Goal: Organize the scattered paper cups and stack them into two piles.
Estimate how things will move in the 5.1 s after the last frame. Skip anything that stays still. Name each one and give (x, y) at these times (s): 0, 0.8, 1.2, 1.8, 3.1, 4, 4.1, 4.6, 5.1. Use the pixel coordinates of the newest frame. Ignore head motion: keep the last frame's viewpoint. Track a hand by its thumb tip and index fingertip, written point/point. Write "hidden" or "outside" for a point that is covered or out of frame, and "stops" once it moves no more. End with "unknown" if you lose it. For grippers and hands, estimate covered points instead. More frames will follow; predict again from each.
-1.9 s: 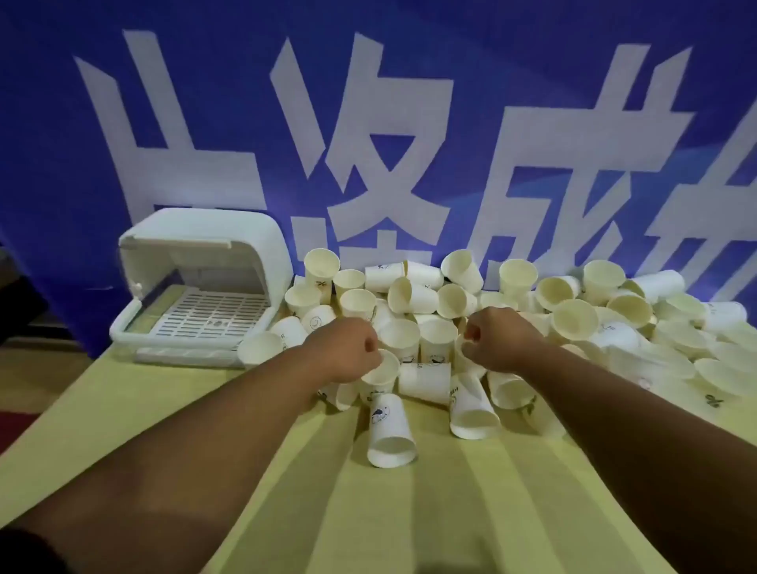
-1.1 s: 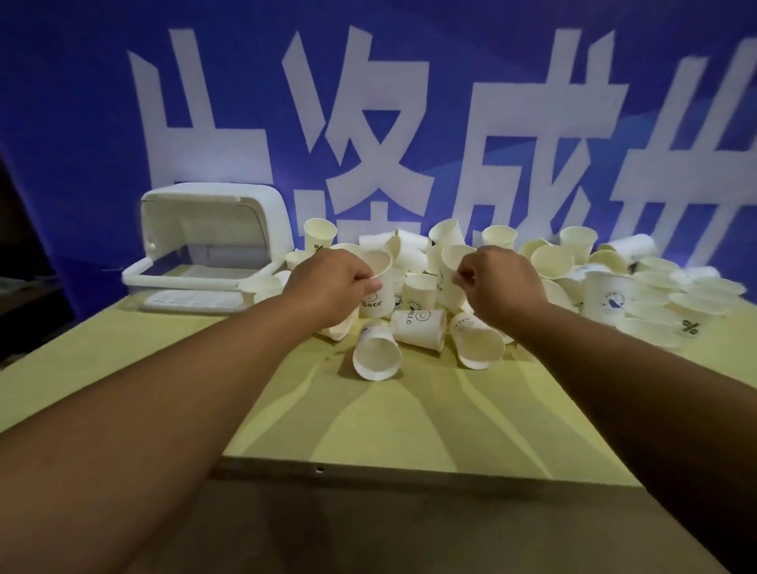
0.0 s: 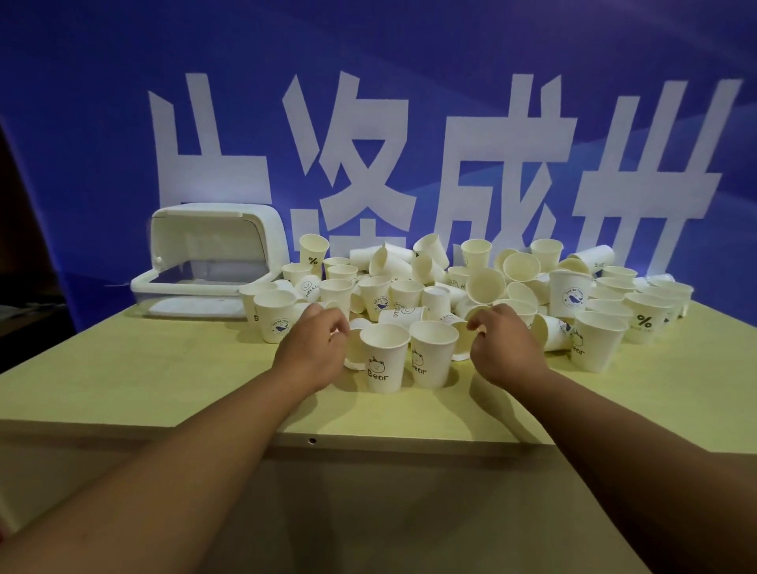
white paper cup with blue logo: (355, 344) (337, 303) (360, 288) (384, 337) (382, 338) hidden hidden hidden hidden
white paper cup with black lettering: (461, 337) (468, 300) (447, 293) (432, 332) (432, 330) hidden hidden hidden hidden
white paper cup: (321, 318) (321, 318) (321, 318) (321, 318) (332, 292) (383, 323) (384, 326) stops
white paper cup with smiley print: (402, 317) (402, 317) (402, 317) (402, 317) (423, 307) (432, 322) stops
left hand: (336, 330)/(348, 334) (344, 326)/(323, 305) (352, 285)/(338, 302) (388, 328)/(367, 318) (330, 314)/(319, 300) (394, 311)/(366, 299) (400, 317)/(367, 296) (355, 309)/(342, 314) (291, 326)/(270, 302)
right hand: (481, 340)/(467, 328) (465, 326)/(481, 290) (450, 294)/(465, 289) (431, 326)/(448, 317) (452, 277)/(435, 290) (440, 298)/(449, 293) (433, 307)/(447, 289) (458, 313)/(470, 307) (498, 340)/(515, 319)

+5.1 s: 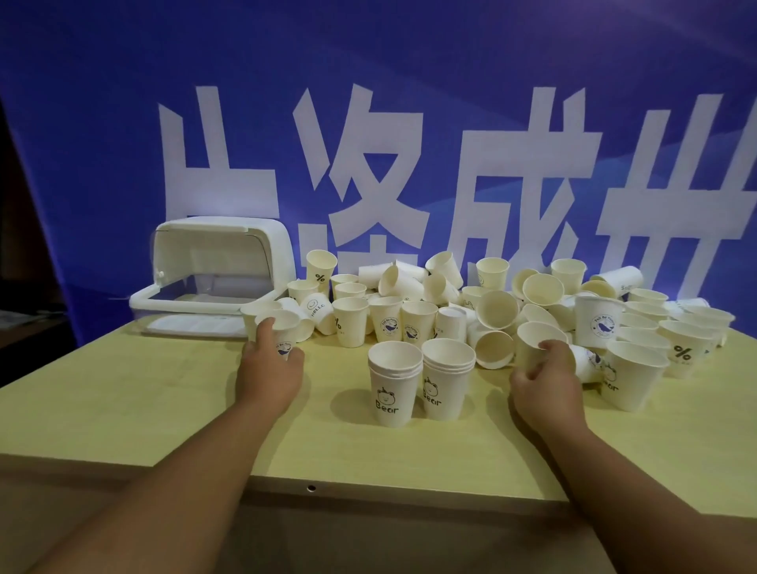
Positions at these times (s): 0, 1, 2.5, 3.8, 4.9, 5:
white paper cup with blue logo: (279, 334) (374, 317) (394, 357) hidden hidden hidden
white paper cup with bear print: (538, 348) (457, 323) (448, 354) hidden hidden hidden
white paper cup with bear print: (258, 318) (258, 318) (264, 323) (388, 321) (375, 329) (375, 329)
white paper cup with blue logo: hidden hidden (531, 334) (454, 319) (424, 331) (424, 331)
left hand: (293, 350)/(271, 322) (356, 318)/(351, 328) (291, 350)/(277, 324) (373, 308)/(371, 319) (339, 303)/(339, 308) (335, 308)/(332, 295)
right hand: (519, 371)/(538, 347) (484, 321)/(477, 332) (491, 360)/(508, 338) (474, 313)/(471, 317) (463, 307)/(456, 302) (462, 318)/(461, 298)

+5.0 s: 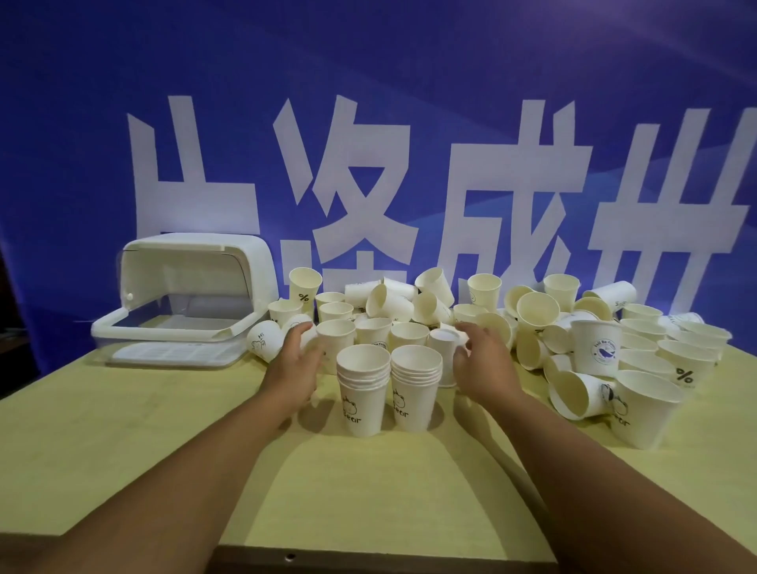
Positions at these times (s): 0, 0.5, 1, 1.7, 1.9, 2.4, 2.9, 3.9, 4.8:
white paper cup with black print: (335, 343) (336, 342) (321, 338) (323, 306) (348, 323) (361, 349) (357, 356) (357, 356) hidden
white paper cup with percent sign: (444, 355) (444, 349) (455, 328) (445, 303) (429, 316) (414, 351) (415, 355) (415, 355) hidden
white paper cup with blue logo: hidden hidden hidden hidden hidden (339, 320) (339, 317) (328, 303) (359, 352)
white paper cup: hidden hidden hidden hidden hidden hidden (458, 340) (450, 310) (412, 350)
left hand: (318, 338)/(316, 323) (329, 362)/(330, 355) (330, 334)/(310, 335) (318, 298)/(284, 274) (349, 316)/(319, 282) (365, 346)/(362, 324) (343, 338)/(347, 326) (311, 298)/(311, 314) (355, 345)/(340, 331)
right hand: (456, 345)/(454, 322) (438, 348)/(448, 346) (459, 327)/(487, 299) (432, 333)/(432, 310) (413, 351)/(415, 325) (413, 348)/(408, 328) (461, 339)/(460, 324) (483, 300)/(475, 318) (413, 344)/(417, 343)

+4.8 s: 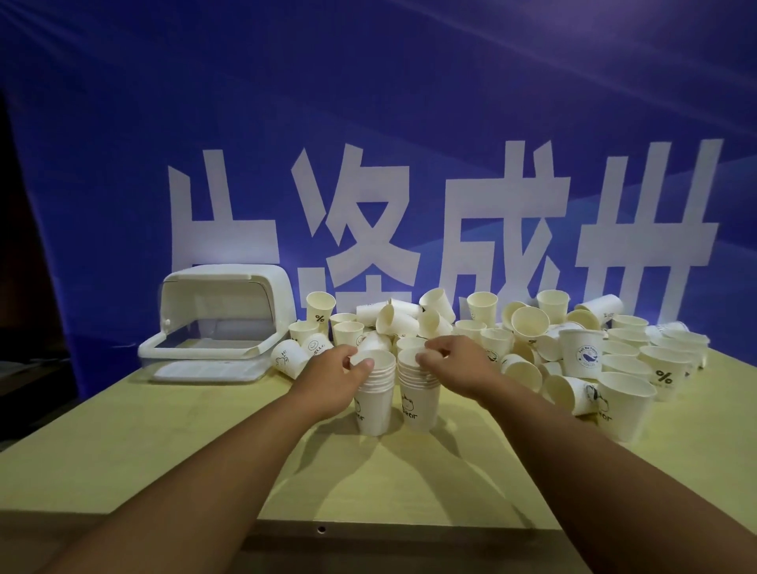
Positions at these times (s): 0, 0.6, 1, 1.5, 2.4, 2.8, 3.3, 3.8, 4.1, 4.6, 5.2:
white paper cup with bear print: (291, 359) (291, 359) (300, 353) (292, 353) (302, 359) (333, 324) (365, 327) (373, 355) stops
white paper cup with blue logo: hidden (414, 346) (426, 344) (437, 344) (446, 341) (442, 314) (422, 346) (417, 355) stops
left hand: (369, 355)/(355, 344) (316, 372)/(304, 362) (318, 358)/(304, 349) (314, 358)/(306, 358) (312, 374)/(298, 333) (337, 316)/(321, 327) (368, 318)/(357, 331) (386, 351)/(366, 340) (331, 363)/(321, 369) (338, 360)/(304, 332) (333, 345)/(298, 339)
right hand: (418, 352)/(422, 352) (443, 362)/(435, 343) (437, 366)/(429, 352) (445, 355)/(440, 363) (449, 343)/(453, 348) (456, 313)/(459, 317) (431, 339)/(437, 336) (429, 350)/(430, 349) (455, 368)/(459, 353) (437, 356)/(460, 338) (479, 340)/(478, 336)

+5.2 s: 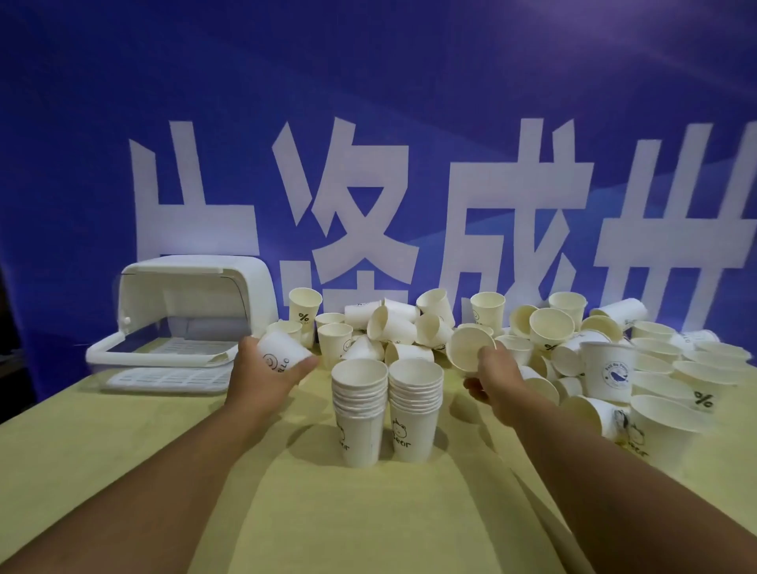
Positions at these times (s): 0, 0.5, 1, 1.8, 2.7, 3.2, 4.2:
white paper cup with smiley print: (284, 353) (316, 325) (352, 331) (365, 368) (361, 372) (361, 372) hidden
white paper cup with black print: (471, 349) (452, 325) (432, 341) (418, 364) (419, 367) (419, 367) hidden
white paper cup with percent sign: (284, 330) (284, 330) (284, 330) (284, 330) (284, 330) (286, 334) (357, 342)
white paper cup with blue logo: hidden hidden hidden hidden (494, 359) (481, 355) (420, 345)
left hand: (313, 355)/(272, 347) (311, 302)/(298, 319) (356, 314)/(338, 318) (385, 395)/(363, 361) (303, 372)/(295, 346) (287, 346)/(293, 339) (344, 328)/(341, 340)
right hand: (486, 352)/(483, 346) (467, 331)/(472, 310) (459, 338)/(457, 332) (408, 351)/(429, 340) (459, 391)/(476, 354) (453, 386)/(466, 347) (435, 343)/(425, 333)

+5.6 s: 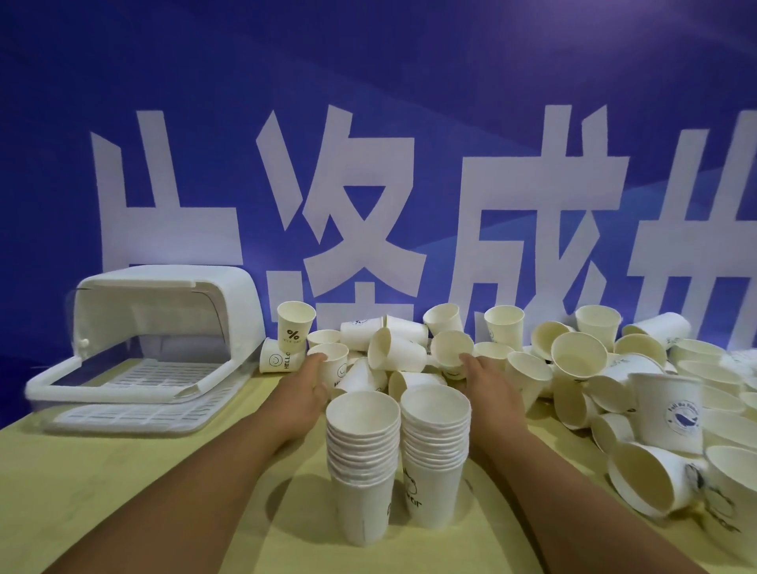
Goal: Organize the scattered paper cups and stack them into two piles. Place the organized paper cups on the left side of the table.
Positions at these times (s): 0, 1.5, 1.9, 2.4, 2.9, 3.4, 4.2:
white paper cup with bear print: (363, 503) (363, 503) (365, 503) (253, 477) (37, 488) outside outside
white paper cup with bear print: (432, 490) (432, 490) (431, 492) (323, 475) (134, 468) (59, 444) (39, 442)
white paper cup: (328, 366) (363, 415) (359, 418) (243, 410) (14, 418) outside outside
white paper cup: (453, 354) (436, 403) (434, 411) (318, 405) (124, 401) (54, 377) (49, 369)
left hand: (328, 387)/(329, 361) (367, 392)/(350, 372) (405, 505)/(353, 428) (273, 511)/(236, 455) (58, 513)/(9, 479) outside outside
right hand: (449, 389)/(461, 352) (442, 390)/(455, 365) (410, 434)/(435, 396) (291, 514)/(320, 447) (84, 518)/(146, 449) (45, 477)/(85, 441) (110, 457)/(114, 460)

